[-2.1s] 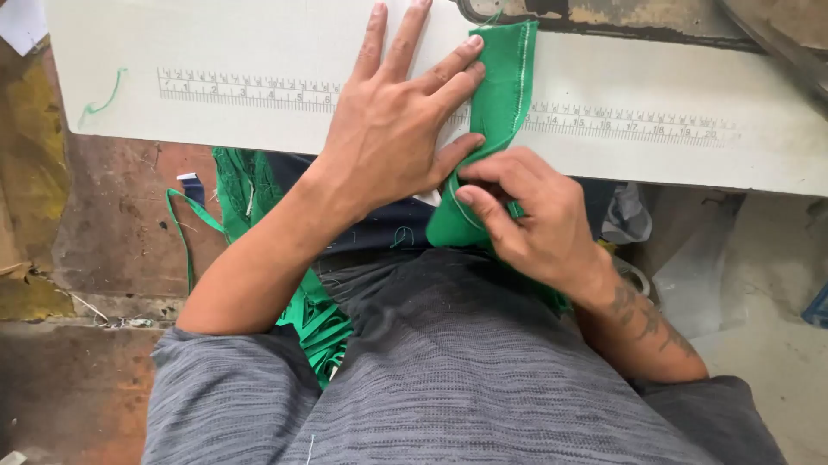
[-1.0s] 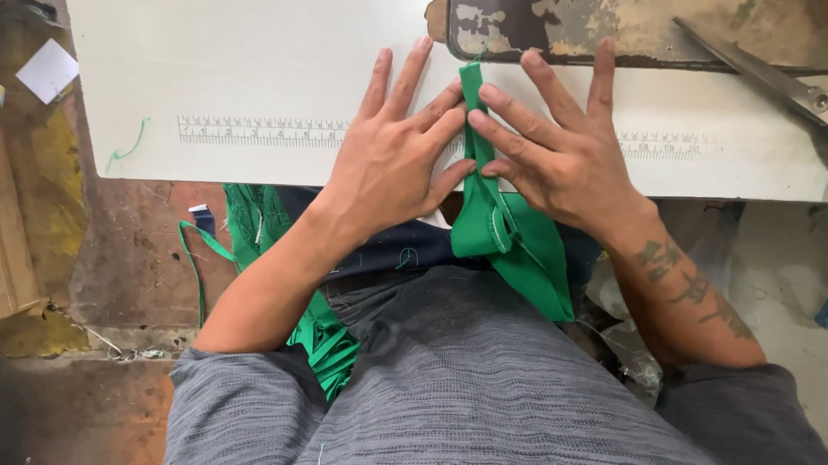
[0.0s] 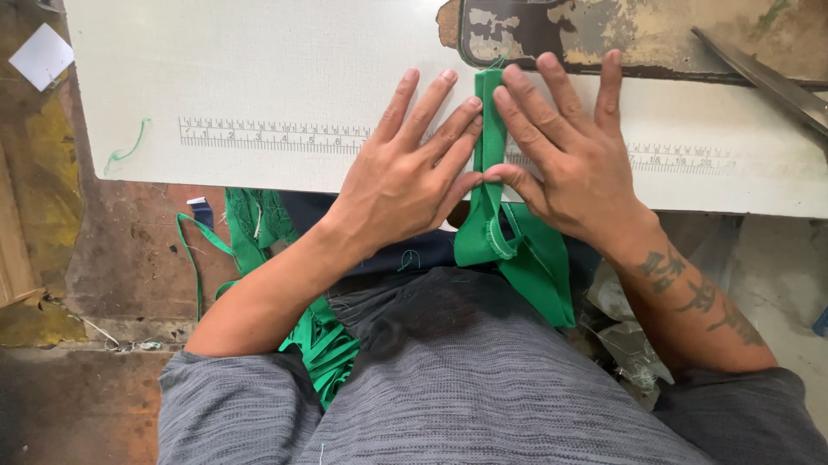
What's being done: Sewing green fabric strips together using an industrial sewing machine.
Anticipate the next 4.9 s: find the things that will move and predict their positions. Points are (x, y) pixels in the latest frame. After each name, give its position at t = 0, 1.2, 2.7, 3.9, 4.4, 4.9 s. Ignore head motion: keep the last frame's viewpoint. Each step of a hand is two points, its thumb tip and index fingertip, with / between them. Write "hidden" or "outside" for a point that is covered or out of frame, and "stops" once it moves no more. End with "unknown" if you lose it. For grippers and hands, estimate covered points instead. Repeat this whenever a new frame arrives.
long green fabric strip with white stitching: (492, 207) (493, 211) (533, 145) (530, 193) (527, 175) (523, 208)
left hand: (492, 174)/(481, 120) (485, 178)/(483, 123) (528, 82)/(544, 16) (501, 228)/(509, 212) (504, 232)/(500, 218) (503, 203)/(529, 167)
right hand: (484, 172)/(492, 95) (475, 171)/(483, 97) (534, 64)/outside (541, 222)/(561, 190) (523, 228)/(515, 184) (499, 296)/(530, 269)

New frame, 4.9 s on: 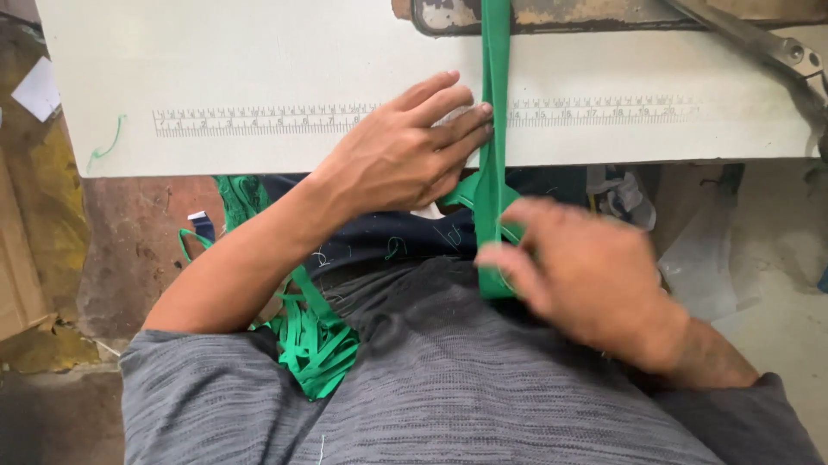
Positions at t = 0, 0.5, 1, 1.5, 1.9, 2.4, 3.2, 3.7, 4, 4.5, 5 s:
long green fabric strip with white stitching: (492, 168) (495, 161) (495, 135) (496, 64) (492, 48) (487, 114) (494, 124) (493, 144) (492, 164) (492, 102) (494, 92)
left hand: (472, 165)/(494, 127) (471, 159)/(488, 129) (468, 169)/(487, 136) (466, 80)/(489, 51) (463, 46)/(486, 17) (451, 179)/(450, 183) (471, 199)/(478, 179) (470, 154)/(493, 114) (470, 157)/(492, 114) (470, 154)/(486, 119) (466, 167)/(483, 130)
right hand: (476, 256)/(508, 231) (489, 128)/(487, 52) (492, 155)/(486, 83) (494, 83)/outside (496, 40)/outside (499, 164)/(523, 169) (503, 191)/(475, 144) (485, 222)/(473, 192) (531, 80)/(557, 30) (492, 115)/(481, 45) (497, 134)/(480, 80)

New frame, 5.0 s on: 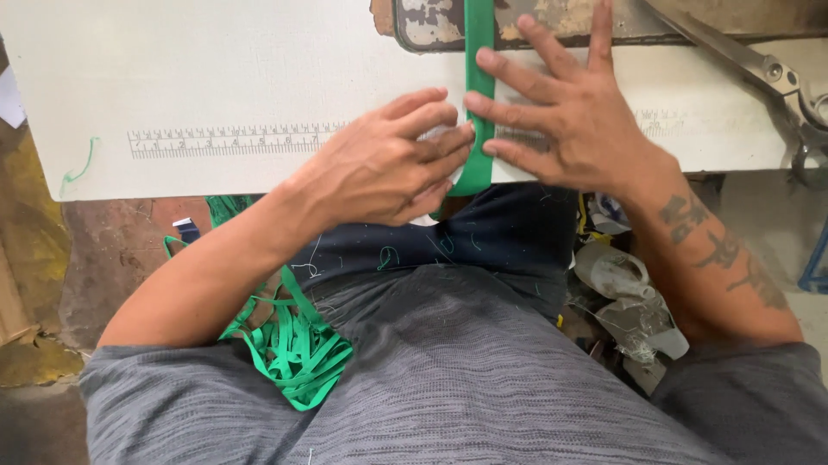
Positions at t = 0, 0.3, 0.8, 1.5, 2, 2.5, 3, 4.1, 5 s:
long green fabric strip with white stitching: (480, 110) (479, 90) (472, 68) (472, 154) (478, 169) (483, 176) (480, 149) (477, 113) (476, 109)
left hand: (453, 186)/(470, 148) (453, 157)/(468, 130) (448, 76)/(462, 55) (514, 271)/(504, 271) (489, 261)/(485, 258) (469, 217)/(458, 193) (461, 231)/(471, 202) (455, 167)/(465, 132) (452, 178)/(470, 138)
right hand: (484, 150)/(466, 98) (484, 132)/(461, 86) (491, 59)/(467, 11) (462, 207)/(518, 163) (469, 226)/(498, 198) (489, 213)/(504, 223) (488, 218)/(461, 174) unknown

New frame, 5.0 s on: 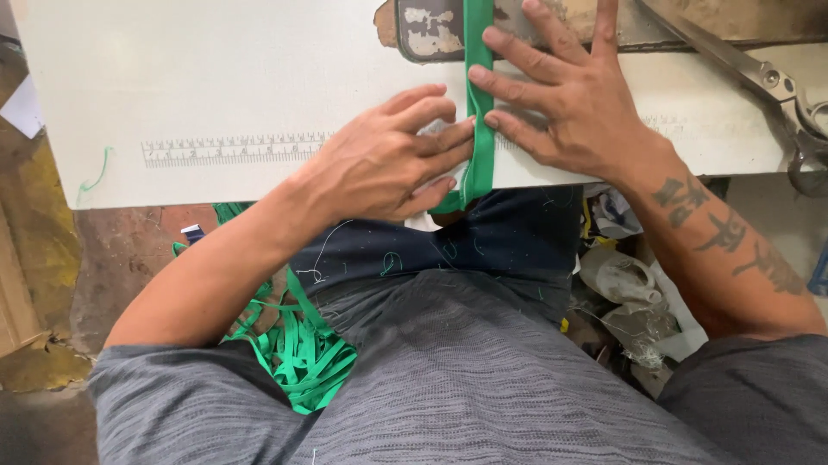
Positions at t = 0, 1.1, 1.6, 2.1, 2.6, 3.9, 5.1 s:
long green fabric strip with white stitching: (480, 114) (466, 101) (484, 169) (482, 174) (481, 152) (477, 152) (479, 98)
left hand: (457, 182)/(474, 143) (447, 145)/(452, 108) (468, 221)/(465, 204) (472, 238)/(470, 224) (458, 233)/(458, 225) (461, 177)/(471, 127) (467, 122)/(476, 51)
right hand: (485, 114)/(467, 68) (497, 130)/(519, 98) (484, 193)/(519, 163) (494, 208)/(475, 177) (484, 220)/(464, 180) (472, 161)/(467, 76) (483, 93)/(493, 15)

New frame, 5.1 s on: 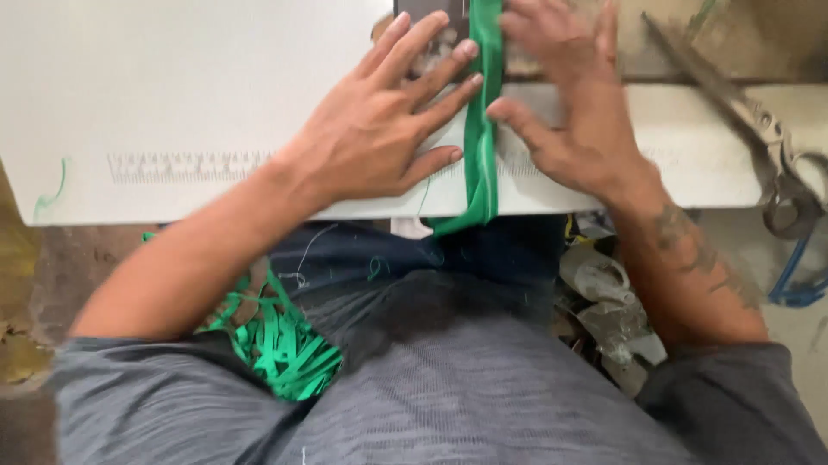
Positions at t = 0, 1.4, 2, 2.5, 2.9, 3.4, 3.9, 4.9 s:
long green fabric strip with white stitching: (480, 136) (479, 192) (478, 223) (483, 168) (484, 170) (485, 132) (483, 116) (483, 151)
left hand: (467, 160)/(478, 86) (459, 248)/(455, 231) (465, 193)/(476, 143) (462, 199)/(474, 146) (457, 207)/(475, 156) (452, 175)/(475, 136) (458, 135)/(479, 89) (466, 252)/(472, 242)
right hand: (485, 131)/(498, 52) (485, 252)/(456, 208) (531, 132)/(551, 88) (484, 120)/(471, 65) (490, 135)/(461, 104) (489, 120)/(460, 92) (503, 70)/(477, 35) (483, 239)/(475, 197)

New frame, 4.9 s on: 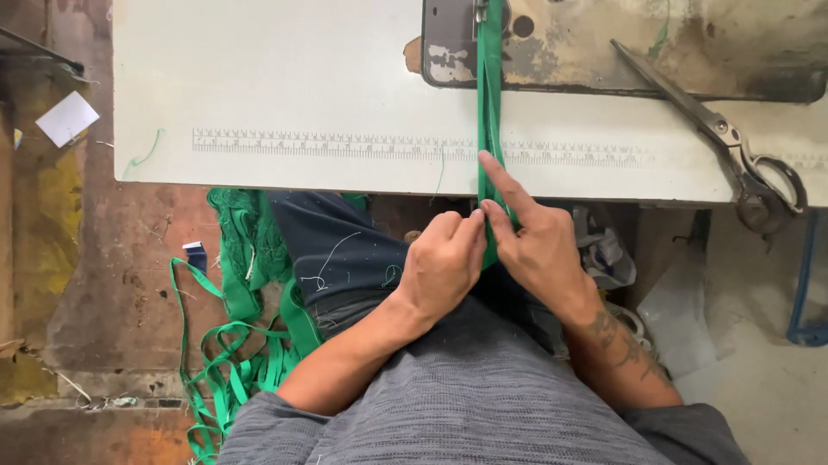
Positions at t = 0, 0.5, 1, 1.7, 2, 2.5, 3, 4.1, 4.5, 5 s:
long green fabric strip with white stitching: (490, 129) (491, 147) (493, 139) (492, 135) (494, 133) (493, 140) (490, 118) (492, 163) (486, 161) (490, 169)
left hand: (476, 224)/(481, 216) (476, 166)/(484, 145) (475, 182)/(490, 151) (467, 182)/(487, 156) (472, 185)/(488, 159) (474, 189)/(487, 163) (473, 141)/(481, 117) (481, 215)/(473, 203) (468, 227)/(475, 209) (460, 179)/(473, 152)
right hand: (490, 206)/(483, 160) (493, 213)/(471, 169) (511, 106)/(525, 49) (495, 113)/(494, 49) (488, 122)/(479, 65) (492, 156)/(480, 112) (493, 116)/(477, 78) (500, 198)/(526, 158) (494, 207)/(475, 166) (498, 219)/(472, 172)

